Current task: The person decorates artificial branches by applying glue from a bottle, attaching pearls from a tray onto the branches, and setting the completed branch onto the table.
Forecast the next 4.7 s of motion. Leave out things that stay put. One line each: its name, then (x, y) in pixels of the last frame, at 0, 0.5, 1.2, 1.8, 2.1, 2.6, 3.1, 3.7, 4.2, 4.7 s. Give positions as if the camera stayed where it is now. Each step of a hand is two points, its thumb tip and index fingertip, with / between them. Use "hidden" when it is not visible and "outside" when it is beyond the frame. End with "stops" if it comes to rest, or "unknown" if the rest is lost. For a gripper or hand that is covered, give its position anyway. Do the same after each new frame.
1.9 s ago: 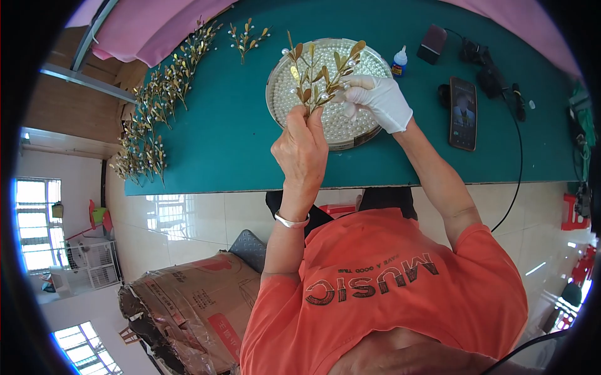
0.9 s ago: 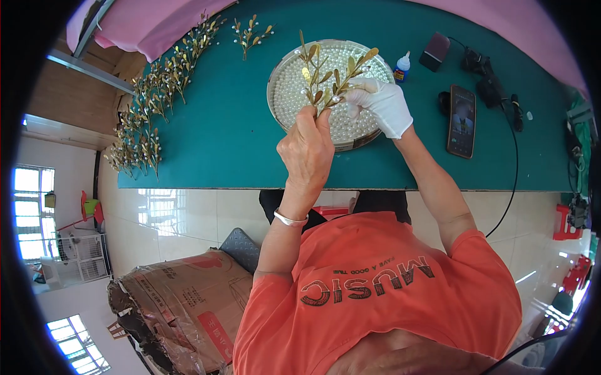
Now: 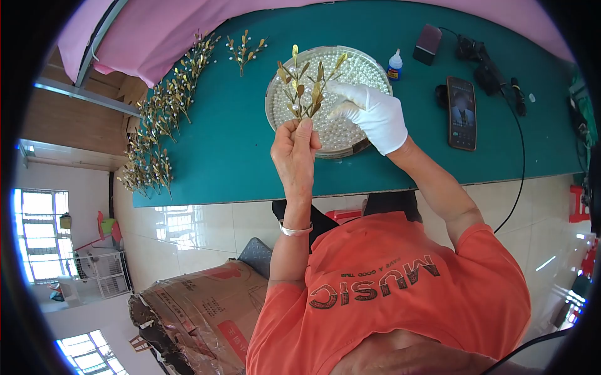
gold leafy branch with pearls: (306, 86) (301, 89) (296, 91) (308, 93) (314, 93) (312, 94) (311, 92) (313, 89) (316, 105) (313, 103)
left hand: (307, 120)/(310, 127) (302, 122)/(304, 127) (295, 124)/(294, 129) (306, 126)/(302, 130) (311, 127)/(307, 131) (310, 126)/(308, 131) (311, 124)/(307, 129) (306, 119)/(308, 127) (302, 132)/(307, 139) (301, 130)/(307, 137)
right hand: (342, 107)/(334, 87) (346, 96)/(340, 86) (349, 92)/(343, 81) (351, 95)/(346, 78) (353, 90)/(347, 75) (353, 90)/(348, 75) (346, 103)/(339, 88) (357, 86)/(352, 73) (373, 73)/(369, 60) (366, 81)/(362, 67)

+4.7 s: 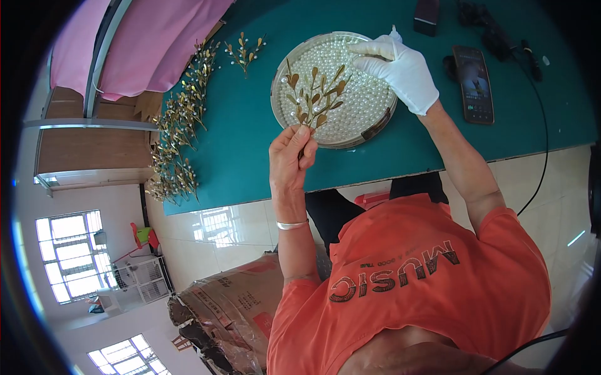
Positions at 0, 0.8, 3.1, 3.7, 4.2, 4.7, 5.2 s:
right hand: (359, 66)/(353, 53) (348, 86)/(339, 72) (348, 84)/(347, 74) (348, 87)/(352, 79) (348, 89)/(349, 79) (345, 92)/(346, 79) (343, 98)/(344, 79)

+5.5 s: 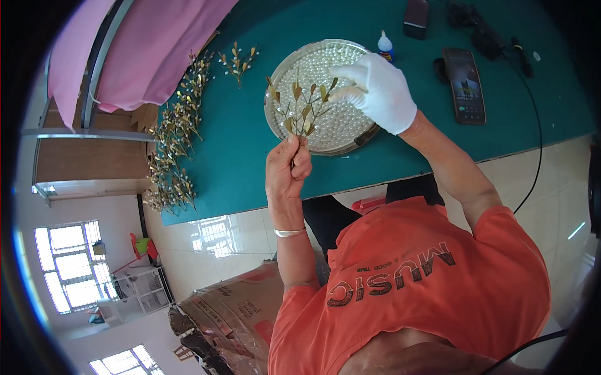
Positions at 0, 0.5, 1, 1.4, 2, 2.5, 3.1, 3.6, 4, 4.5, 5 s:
gold leafy branch with pearls: (300, 108) (244, 121) (219, 136) (215, 140) (219, 139) (223, 143) (216, 147) (212, 155) (214, 154) (208, 159) (207, 157)
left hand: (289, 134)/(305, 140) (249, 145)/(265, 146) (229, 155)/(241, 153) (225, 159)/(238, 155) (229, 159)/(242, 155) (232, 160)/(244, 155) (229, 164)/(241, 159) (227, 171)/(238, 166) (229, 170)/(240, 166) (224, 174)/(235, 170) (221, 174)/(233, 170)
right hand: (336, 97)/(337, 76) (336, 96)/(334, 73) (333, 98)/(334, 73) (332, 100)/(332, 77) (332, 100)/(330, 78) (331, 102)/(329, 80) (330, 102)/(328, 81) (330, 104)/(328, 83) stops

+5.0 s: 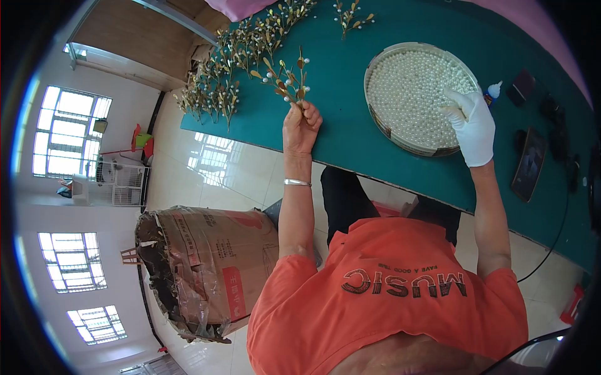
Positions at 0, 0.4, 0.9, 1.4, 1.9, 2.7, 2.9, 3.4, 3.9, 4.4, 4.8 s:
gold leafy branch with pearls: (286, 80) (290, 77) (299, 76) (296, 78) (299, 77) (297, 77) (295, 78) (285, 85) (288, 90) (304, 92) (309, 101)
left hand: (291, 103)/(305, 107) (295, 100)/(310, 102) (304, 99)/(312, 99) (302, 99)/(307, 101) (303, 99)/(306, 100) (301, 100)/(302, 100) (300, 101)/(300, 101) (299, 107)/(294, 107) (305, 113)/(298, 114) (315, 118)/(307, 119) (314, 126)/(307, 126)
right hand: (443, 110)/(448, 92) (443, 110)/(448, 92) (443, 109)/(449, 93) (443, 111)/(447, 94) (440, 117)/(445, 98) (432, 118)/(437, 99) (433, 117)/(438, 99) unknown

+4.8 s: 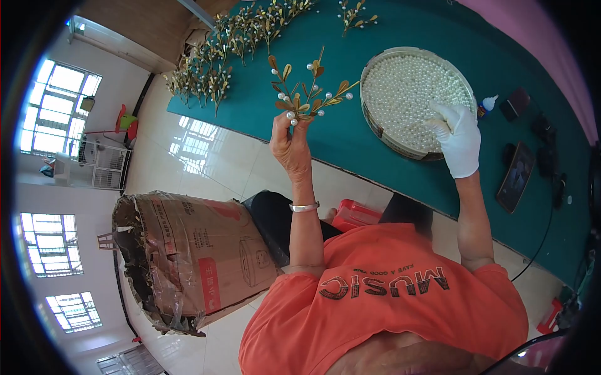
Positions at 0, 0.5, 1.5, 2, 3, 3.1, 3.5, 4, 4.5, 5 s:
gold leafy branch with pearls: (304, 92) (306, 96) (320, 101) (317, 84) (316, 85) (314, 86) (318, 86) (335, 86) stops
left hand: (306, 118)/(299, 117) (306, 123)/(299, 122) (314, 129)/(306, 127) (316, 113)/(308, 114) (319, 114)/(311, 117) (318, 114)/(311, 117) (320, 115)/(314, 114) (337, 115)/(331, 116) (338, 116)/(331, 118) (342, 116)/(337, 120)
right hand: (428, 122)/(434, 107) (426, 123)/(433, 106) (424, 123)/(431, 106) (425, 122)/(430, 106) (453, 105)/(464, 90) (469, 102)/(481, 88) (495, 111)/(503, 101) (492, 104)/(505, 96) (479, 97)/(490, 95) (476, 109)/(485, 101)

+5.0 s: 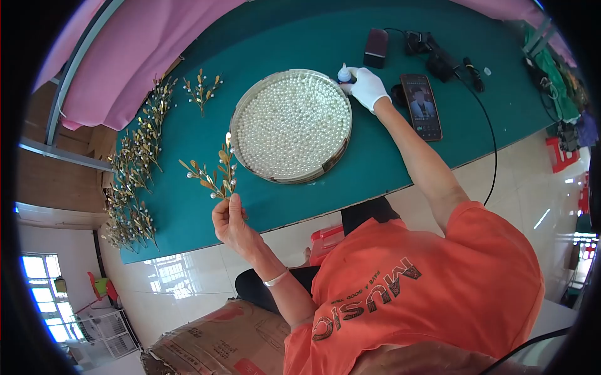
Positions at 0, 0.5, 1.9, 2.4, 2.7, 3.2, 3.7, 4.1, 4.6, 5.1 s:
small blue and white glue bottle: (345, 79) (272, 104) (216, 165) (214, 169) (216, 166) (216, 166) (223, 163) stops
left hand: (234, 195)/(233, 200) (236, 194)/(233, 200) (235, 206)/(232, 213) (236, 206)/(233, 213) unknown
right hand: (341, 89)/(345, 74) (286, 106)/(272, 90) (224, 138)/(226, 134) (216, 146)/(227, 136) (228, 141)/(224, 138) (222, 143)/(228, 136) (237, 144)/(229, 144) (231, 146)/(236, 140) stops

